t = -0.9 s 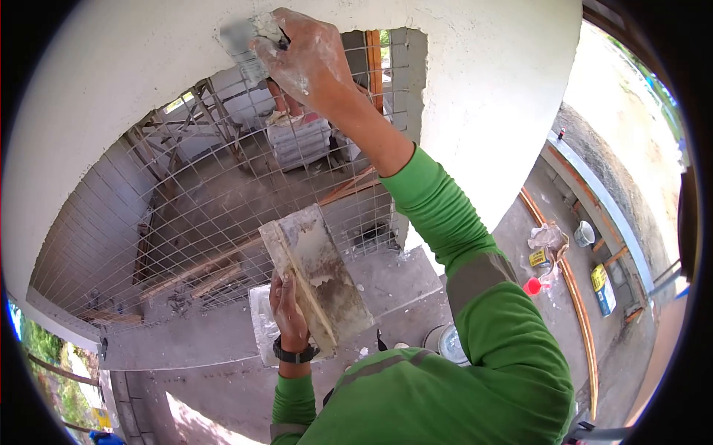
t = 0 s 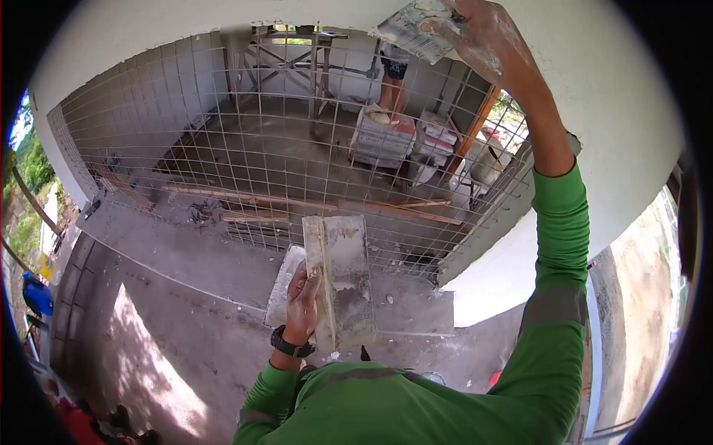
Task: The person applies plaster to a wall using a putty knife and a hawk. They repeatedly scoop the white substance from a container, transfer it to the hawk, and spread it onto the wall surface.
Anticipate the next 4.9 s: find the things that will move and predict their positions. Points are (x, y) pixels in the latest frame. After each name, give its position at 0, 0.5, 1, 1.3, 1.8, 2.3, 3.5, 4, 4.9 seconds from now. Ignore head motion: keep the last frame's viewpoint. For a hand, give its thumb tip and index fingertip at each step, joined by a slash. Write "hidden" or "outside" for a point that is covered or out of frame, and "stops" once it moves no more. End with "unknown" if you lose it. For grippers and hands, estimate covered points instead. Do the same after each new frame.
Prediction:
metal putty knife: (421, 28) (511, 67) (411, 221) (378, 263) (373, 278) (363, 292) (313, 320) (332, 311) (378, 265)
rectangular plaster hawk: (338, 280) (339, 280) (334, 282) (286, 298) (282, 325) (334, 313) (278, 318) (277, 315) (324, 258)
left hand: (315, 273)/(320, 258) (316, 273)/(317, 261) (309, 272)/(311, 261) (267, 297)/(263, 288) (268, 331)/(260, 318) (318, 303)/(318, 301) (262, 304)/(267, 303) (260, 303)/(263, 302) (303, 243)/(311, 237)
right hand: outside (513, 43)/(526, 25) (518, 70)/(525, 68) (380, 263)/(383, 253) (362, 278)/(362, 277) (368, 287)/(366, 285) (317, 322)/(318, 317) (335, 309)/(337, 306) (389, 279)/(393, 277)

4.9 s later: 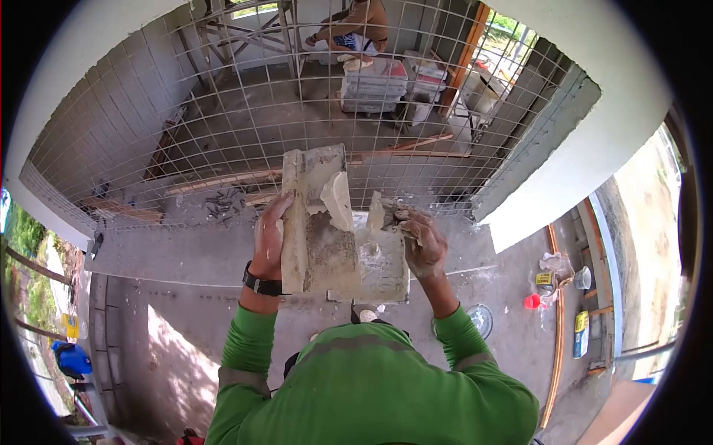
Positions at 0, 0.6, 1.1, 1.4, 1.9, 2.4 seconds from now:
metal putty knife: (384, 214) (389, 237) (433, 148) (421, 149) (479, 18) outside
rectangular plaster hawk: (319, 220) (330, 224) (358, 183) (376, 167) (397, 154) (372, 178)
left hand: (288, 209)/(297, 199) (302, 219)/(308, 206) (330, 173)/(338, 153) (353, 165)/(356, 139) (373, 163)/(368, 132) (349, 182)/(345, 159)
right hand: (403, 227)/(407, 225) (396, 231)/(393, 228) (453, 168)/(456, 151) (443, 175)/(441, 158) (499, 31)/(501, 16) outside

